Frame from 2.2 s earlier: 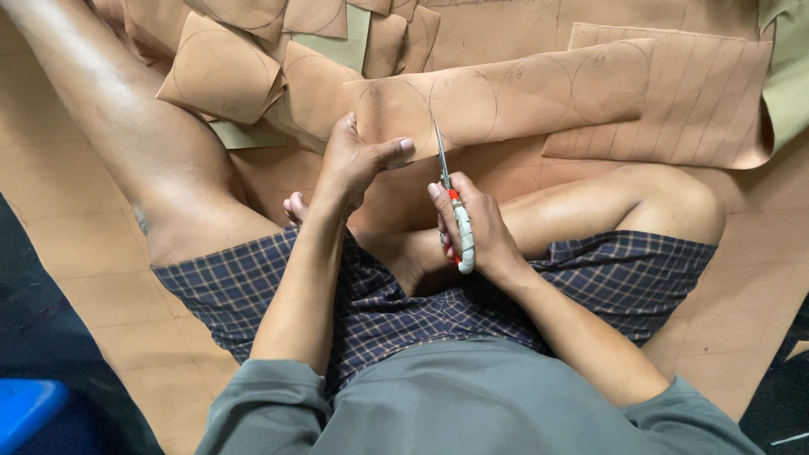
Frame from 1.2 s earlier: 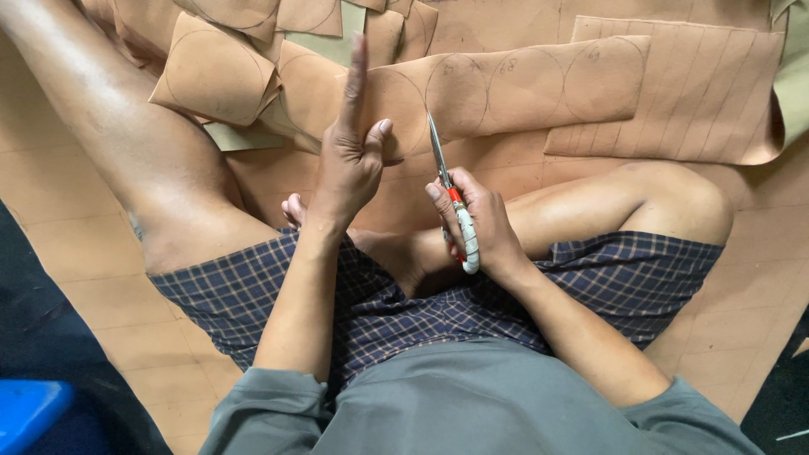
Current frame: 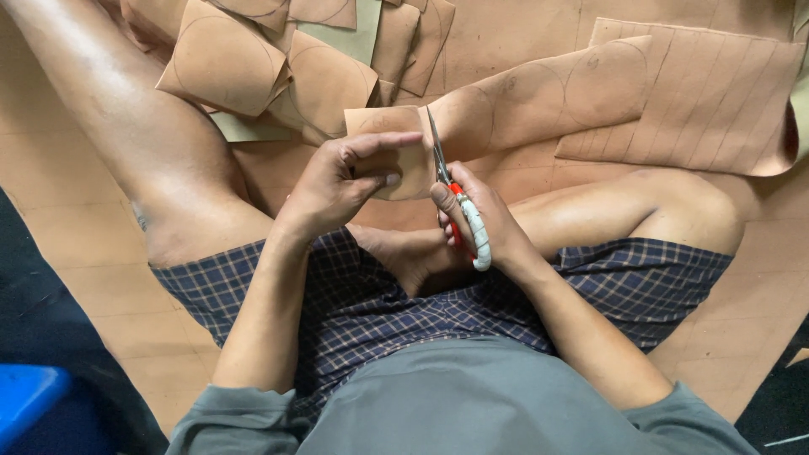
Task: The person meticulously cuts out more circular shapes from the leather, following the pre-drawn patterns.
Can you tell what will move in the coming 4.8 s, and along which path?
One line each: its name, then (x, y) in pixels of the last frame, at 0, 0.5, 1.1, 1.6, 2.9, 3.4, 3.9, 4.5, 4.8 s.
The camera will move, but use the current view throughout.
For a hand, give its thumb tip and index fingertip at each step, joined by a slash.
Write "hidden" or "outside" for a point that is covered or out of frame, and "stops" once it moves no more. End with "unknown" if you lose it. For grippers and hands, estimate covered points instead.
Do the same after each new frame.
red-handled scissors: (451, 185) (504, 156) (495, 193) (463, 193) (464, 185) (540, 151) (535, 168) (451, 212) (452, 204)
tan leather strip with drawn circles: (499, 110) (539, 105) (530, 104) (491, 110) (489, 123) (512, 122) (511, 124) (430, 137) (422, 132)
tan leather square: hidden (288, 71) outside outside outside hidden hidden hidden hidden
tan leather square: hidden hidden hidden hidden hidden (148, 4) outside stops
left hand: (405, 181)/(420, 137) (315, 115)/(240, 57) (428, 126)/(446, 112) (406, 139)/(409, 104) (407, 167)/(417, 124) (318, 112)/(250, 81) (460, 140)/(480, 136) (385, 141)/(387, 113) (394, 151)/(384, 108)
right hand: (430, 187)/(430, 198) (483, 149)/(480, 162) (491, 183)/(469, 196) (442, 188)/(444, 213) (440, 177)/(445, 205) (534, 134)/(510, 143) (526, 157)/(506, 161) (436, 201)/(432, 226) (432, 198)/(426, 206)

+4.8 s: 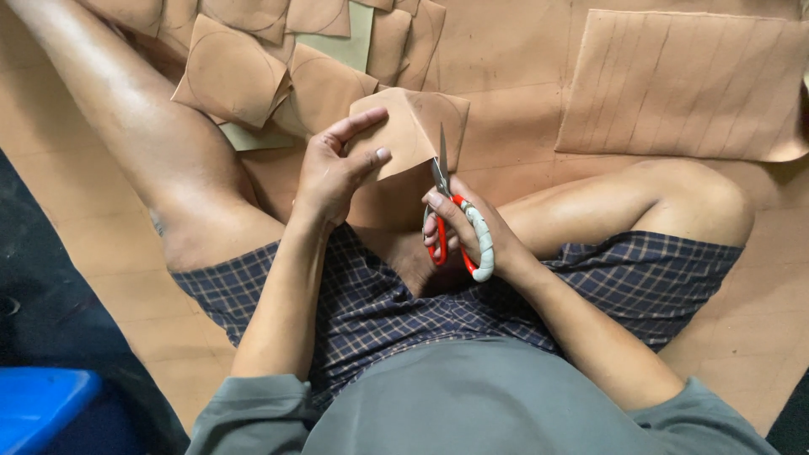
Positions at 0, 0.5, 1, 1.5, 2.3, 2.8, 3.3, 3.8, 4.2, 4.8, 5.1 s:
red-handled scissors: (447, 200) (444, 202) (443, 207) (441, 203) (444, 197) (470, 176) (465, 133) (553, 417) outside (662, 316) (586, 173)
tan leather strip with drawn circles: (411, 129) (415, 131) (416, 131) (417, 131) (422, 143) (454, 127) (424, 98) (274, 15) stops
tan leather piece with circle outline: hidden hidden hidden hidden hidden (333, 109) (301, 203) outside outside (506, 291) (455, 160)
left hand: (389, 151)/(378, 110) (398, 154)/(387, 109) (394, 161)/(389, 114) (391, 167)/(393, 128) (390, 182)/(407, 140) (348, 132)/(323, 79) (326, 230)/(223, 171) outside outside (403, 281)/(451, 170) (444, 154)/(441, 94)
right hand: (427, 194)/(423, 203) (420, 207)/(428, 215) (426, 205)/(431, 224) (427, 202)/(430, 210) (425, 195)/(432, 201) (445, 175)/(453, 182) (440, 147)/(465, 112) (507, 434)/(528, 384) outside (548, 304)/(638, 280) (510, 172)/(560, 143)

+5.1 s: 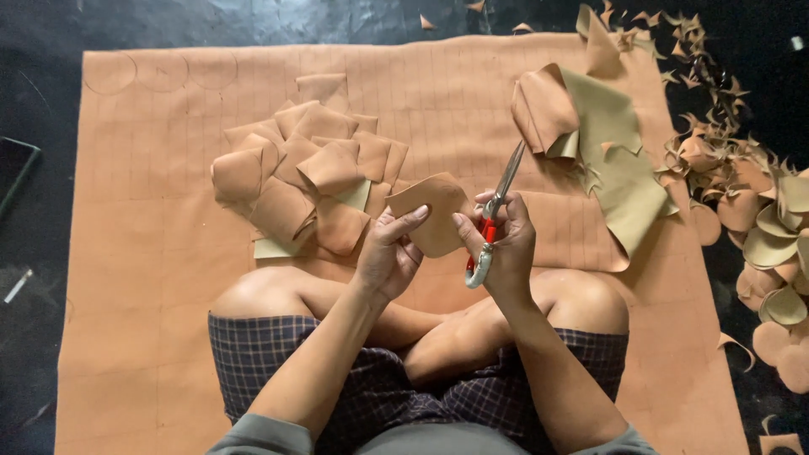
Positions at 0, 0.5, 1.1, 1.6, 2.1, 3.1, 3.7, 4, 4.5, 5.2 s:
red-handled scissors: (492, 215) (483, 237) (472, 251) (474, 251) (474, 254) (469, 260) (467, 264) (464, 265) (466, 271) (474, 279)
tan leather piece with circle outline: (431, 214) (422, 199) (420, 202) (419, 203) (423, 205) (416, 211) (411, 217) (407, 225) (402, 234) (393, 240)
left hand: (426, 209)/(423, 187) (420, 192)/(421, 171) (421, 204)/(434, 189) (424, 206)/(435, 180) (425, 211)/(438, 186) (406, 219)/(428, 195) (398, 229)/(424, 208) (397, 236)/(427, 217) (392, 244)/(427, 231) (386, 240)/(425, 235)
right hand: (458, 216)/(479, 202) (468, 241)/(465, 228) (458, 258)/(453, 242) (455, 260)/(457, 238) (453, 265)/(462, 246) (449, 273)/(452, 257) (449, 281)/(451, 261) (447, 287)/(447, 261) (447, 294)/(448, 265) (448, 289)/(456, 278)

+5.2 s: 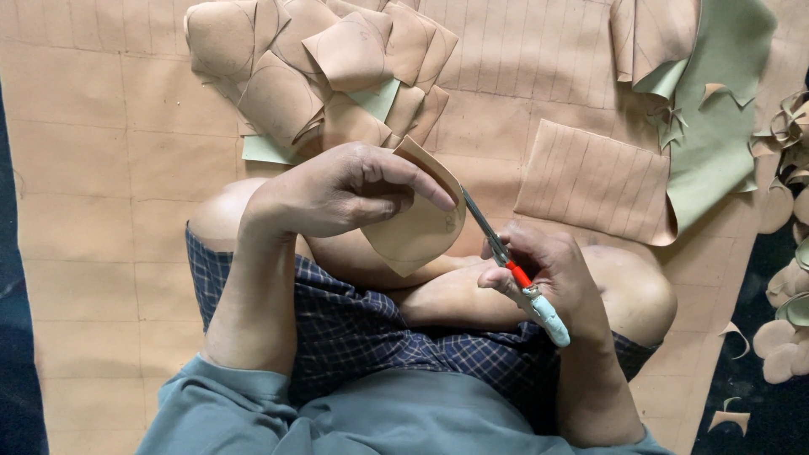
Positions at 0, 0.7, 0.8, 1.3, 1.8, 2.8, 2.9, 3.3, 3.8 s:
red-handled scissors: (508, 263) (607, 214) (589, 208) (517, 216) (524, 217) (515, 233) (514, 237) (517, 234) (518, 242)
tan leather piece with circle outline: (413, 209) (513, 178) (501, 176) (473, 146) (477, 150) (463, 146) (461, 148) (459, 154) (448, 166)
left hand: (403, 206)/(460, 210) (493, 208)/(499, 181) (501, 206)/(504, 189) (471, 166)/(478, 123) (472, 171)/(484, 129) (448, 164)/(478, 124) (446, 164)/(479, 126) (447, 174)/(488, 146) (432, 182)/(481, 160)
right hand: (473, 272)/(484, 254) (542, 198)/(602, 188) (532, 201)/(569, 183) (494, 232)/(497, 198) (500, 234)/(506, 203) (487, 254)/(494, 217) (489, 255)/(493, 222) (503, 254)/(494, 225) (503, 261)/(495, 238)

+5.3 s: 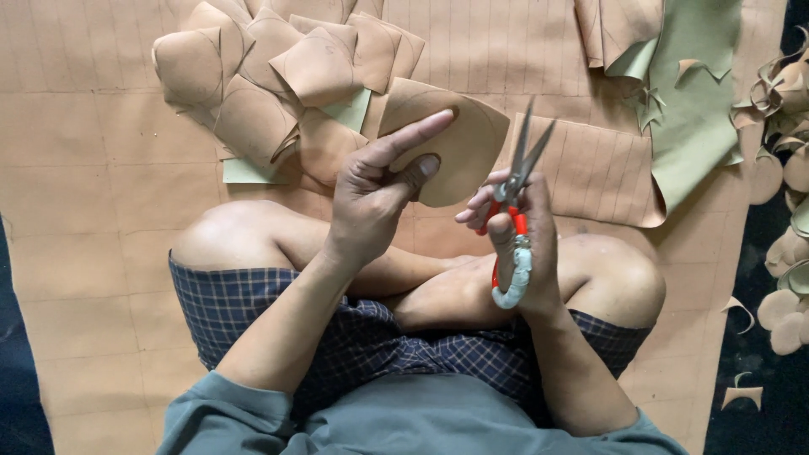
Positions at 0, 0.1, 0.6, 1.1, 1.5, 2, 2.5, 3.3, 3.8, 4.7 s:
red-handled scissors: (511, 202) (493, 215) (494, 214) (497, 226) (492, 223) (489, 226) (489, 235) (493, 242) (486, 234) (485, 247)
tan leather piece with circle outline: (442, 142) (438, 139) (442, 147) (439, 142) (438, 149) (425, 154) (418, 163) (408, 160) (408, 191) (406, 204)
left hand: (437, 163)/(436, 119) (440, 158)/(435, 105) (442, 171)/(441, 122) (437, 168)/(448, 122) (424, 164)/(442, 119) (418, 173)/(447, 140) (411, 177)/(446, 157) (394, 178)/(435, 150) (407, 194)/(431, 184) (407, 207)/(435, 188)
right hand: (500, 227)/(494, 179) (473, 241)/(470, 192) (466, 234)/(478, 207) (475, 241)/(479, 210) (462, 254)/(474, 207) (470, 246)/(470, 214) (469, 267)/(472, 223) (471, 244)/(475, 233) (485, 264)/(460, 237) (468, 276)/(464, 241)

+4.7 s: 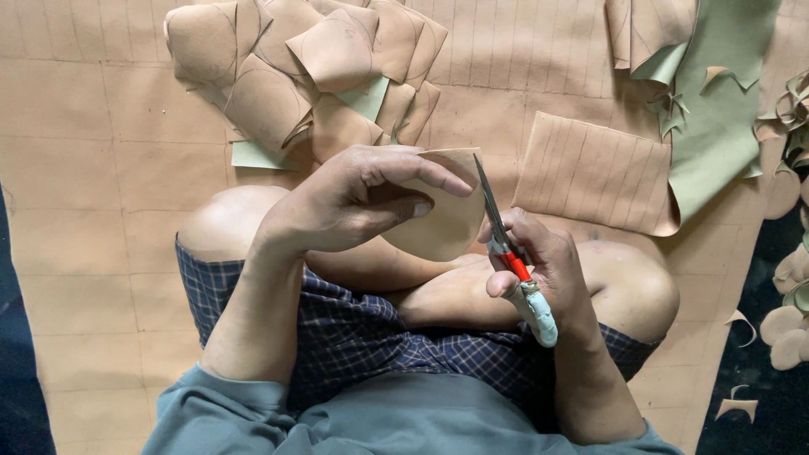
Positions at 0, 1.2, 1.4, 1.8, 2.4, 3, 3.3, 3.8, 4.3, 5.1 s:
red-handled scissors: (508, 253) (508, 257) (499, 253) (506, 262) (499, 260) (504, 269) (539, 234) (630, 208) (586, 204) (486, 193)
tan leather strip with drawn circles: (332, 51) (332, 51) (332, 51) (332, 51) (332, 51) (332, 51) (332, 51) (332, 51) (332, 51) (351, 72)
tan leather piece with circle outline: (431, 205) (422, 203) (422, 215) (417, 219) (412, 234) (406, 243) (415, 217) (515, 44) (498, 2) (498, 2)
left hand: (432, 208)/(464, 190) (425, 200)/(456, 189) (428, 212)/(460, 204) (411, 216)/(451, 212) (403, 235)/(449, 234) (413, 245)/(450, 253) (429, 221)/(447, 214) (479, 70)/(490, 15) (322, 80)/(364, 55) (339, 76)/(308, 14)
right hand: (491, 283)/(484, 244) (485, 290)/(483, 248) (477, 294)/(476, 241) (482, 294)/(485, 258) (476, 294)/(501, 269) (472, 294)/(480, 260) (503, 242)/(506, 220) (615, 203)/(595, 201) (556, 193)/(561, 198) (456, 193)/(471, 199)

